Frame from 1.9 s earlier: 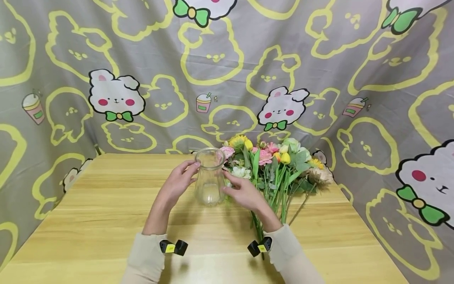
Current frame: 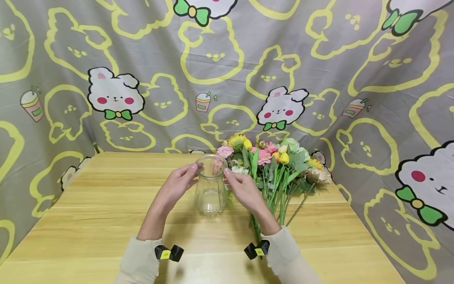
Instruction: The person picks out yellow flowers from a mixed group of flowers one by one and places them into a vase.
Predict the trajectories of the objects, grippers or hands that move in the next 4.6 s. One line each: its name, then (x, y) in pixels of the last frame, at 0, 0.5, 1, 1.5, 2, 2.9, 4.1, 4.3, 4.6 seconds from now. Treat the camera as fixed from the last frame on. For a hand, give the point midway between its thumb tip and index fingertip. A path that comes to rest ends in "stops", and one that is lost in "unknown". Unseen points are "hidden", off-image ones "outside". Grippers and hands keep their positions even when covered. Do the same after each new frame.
yellow tulip: (284, 159) (284, 159) (284, 159) (284, 159) (284, 159) (286, 153) (283, 120) (288, 117) (304, 115)
right hand: (224, 171) (254, 162) (273, 164) (281, 176) (277, 185) (279, 177) (263, 156) (264, 155) (267, 151)

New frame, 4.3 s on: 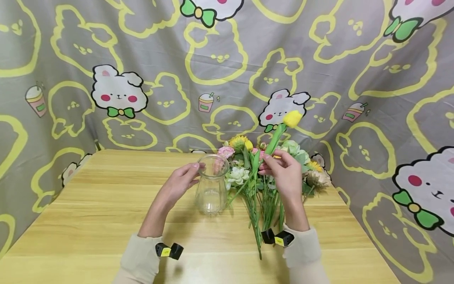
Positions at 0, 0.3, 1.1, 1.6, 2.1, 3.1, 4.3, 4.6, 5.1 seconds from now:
yellow tulip: (292, 119) (309, 117) (331, 124) (294, 127) (264, 129) (235, 137) (242, 142) (243, 156) (243, 155)
right hand: (266, 156) (270, 152) (276, 144) (252, 151) (235, 157) (224, 166) (230, 164) (238, 166) (269, 158)

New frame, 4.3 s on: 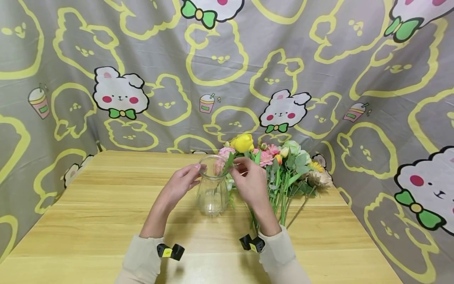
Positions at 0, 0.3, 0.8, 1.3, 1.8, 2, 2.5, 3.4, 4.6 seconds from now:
yellow tulip: (243, 143) (244, 156) stops
yellow sunflower: (317, 167) (317, 167) (317, 167) (317, 167) (317, 167) (317, 167) (317, 167) (317, 166) (313, 151)
right hand: (231, 165) (239, 167) (269, 158) (298, 157) (306, 172) (302, 183) (298, 193) (299, 193) (296, 174)

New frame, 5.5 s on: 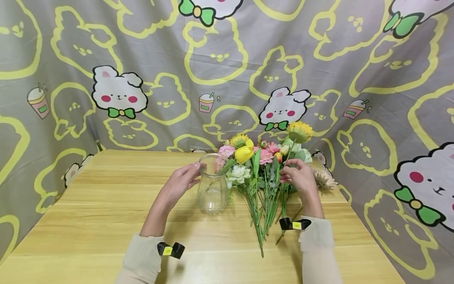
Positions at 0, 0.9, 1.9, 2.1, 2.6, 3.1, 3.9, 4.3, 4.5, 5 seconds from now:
yellow sunflower: (299, 133) (306, 120) (298, 86) (302, 70) (280, 68) (258, 81) (224, 105) (223, 109) (220, 109) (213, 126)
right hand: (285, 167) (276, 156) (266, 131) (264, 119) (249, 121) (236, 134) (216, 158) (212, 156) stops

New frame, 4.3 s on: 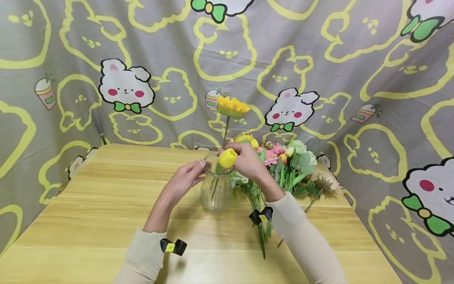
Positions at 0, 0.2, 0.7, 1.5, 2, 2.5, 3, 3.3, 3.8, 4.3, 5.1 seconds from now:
yellow sunflower: (231, 108) (228, 108) (221, 124) (211, 120) stops
right hand: (219, 155) (219, 153) (218, 152) (221, 152) (245, 140) (276, 147) (282, 164) (280, 173) (287, 182) (290, 191) (282, 201)

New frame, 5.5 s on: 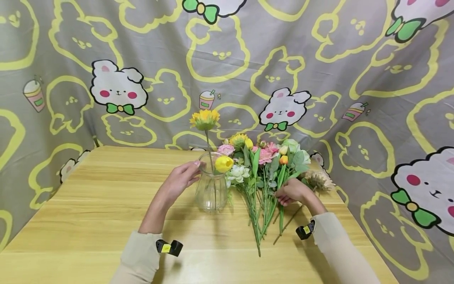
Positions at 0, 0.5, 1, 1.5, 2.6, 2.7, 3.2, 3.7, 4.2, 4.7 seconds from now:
orange-yellow tulip: (284, 160) (286, 142) (285, 119) (281, 112) (306, 55) (309, 54) (280, 79) (275, 109) (260, 123) (258, 125)
right hand: (276, 197) (282, 184) (283, 168) (279, 163) (266, 117) (263, 115) (244, 133) (234, 149) (228, 157) (228, 158)

